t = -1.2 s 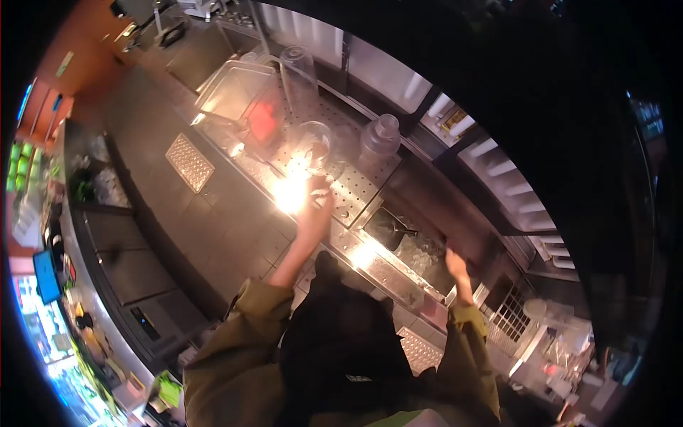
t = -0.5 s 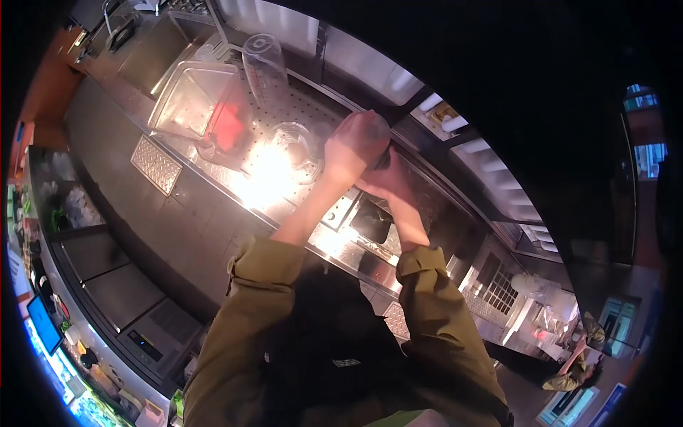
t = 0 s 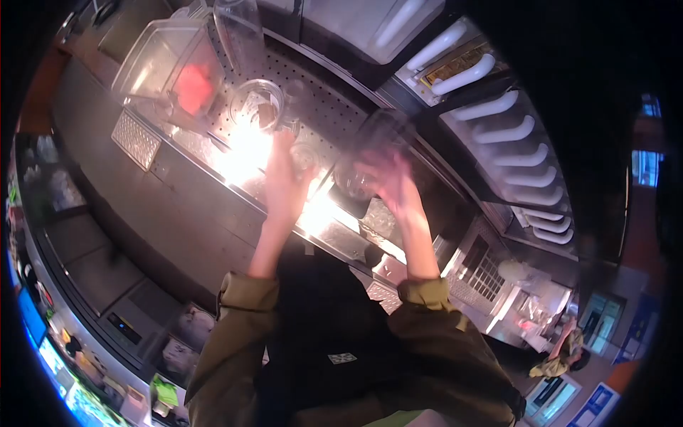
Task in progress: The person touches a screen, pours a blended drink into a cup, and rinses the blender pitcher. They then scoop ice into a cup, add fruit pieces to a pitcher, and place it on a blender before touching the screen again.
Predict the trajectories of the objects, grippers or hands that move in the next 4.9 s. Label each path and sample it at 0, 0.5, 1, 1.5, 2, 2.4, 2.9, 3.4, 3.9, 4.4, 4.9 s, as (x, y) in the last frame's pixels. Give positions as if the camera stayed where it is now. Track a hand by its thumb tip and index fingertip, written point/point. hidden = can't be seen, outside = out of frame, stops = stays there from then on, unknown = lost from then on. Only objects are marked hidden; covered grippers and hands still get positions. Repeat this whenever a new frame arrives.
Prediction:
clear plastic shaker cup: (371, 156) (284, 250) (288, 267) (306, 258) (379, 198) (426, 214) (387, 189) (363, 183) (384, 194) (415, 212) (374, 226)
metal ice scoop: hidden (363, 192) (396, 163) (373, 176) (416, 203) (471, 236) (429, 208) (430, 204) (432, 201) (467, 224) (360, 192)
left hand: (312, 170)/(290, 141) (309, 270)/(254, 241) (311, 282)/(254, 257) (330, 275)/(275, 237) (375, 222)/(373, 182) (410, 220)/(425, 193) (398, 208)/(383, 169) (387, 204)/(363, 166) (384, 207)/(366, 167) (409, 223)/(400, 181) (368, 234)/(317, 192)
right hand: (390, 153)/(366, 151) (369, 200)/(377, 194) (410, 174)/(411, 171) (385, 186)/(385, 186) (431, 227)/(428, 226) (494, 253)/(491, 250) (448, 225)/(445, 229) (396, 206)/(394, 208) (442, 232)/(438, 230) (496, 242)/(493, 236) (372, 199)/(369, 192)

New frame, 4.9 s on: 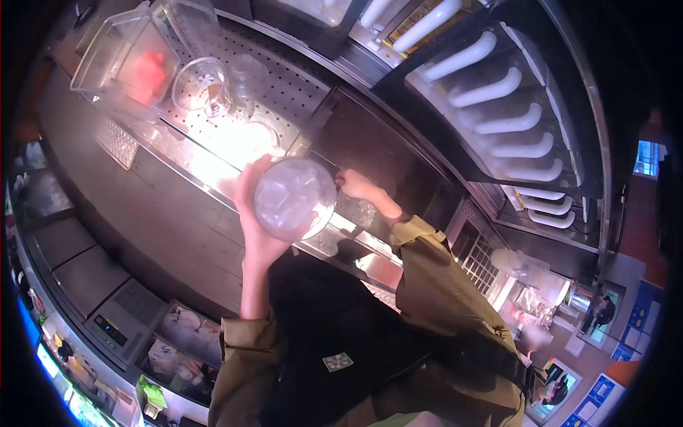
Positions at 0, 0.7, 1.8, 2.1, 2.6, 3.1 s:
clear plastic shaker cup: (293, 199) (46, 136) (110, 54) (120, 53) hidden hidden
clear blender pitcher with red fruit: (130, 70) (130, 70) (123, 89) (62, 108) hidden hidden
steel ice bin cover: hidden (379, 154) (271, 169) (271, 169) hidden hidden
right hand: (341, 182)/(339, 175) (370, 188)/(374, 195) (94, 141)/(107, 111) (42, 142)/(52, 114) unknown

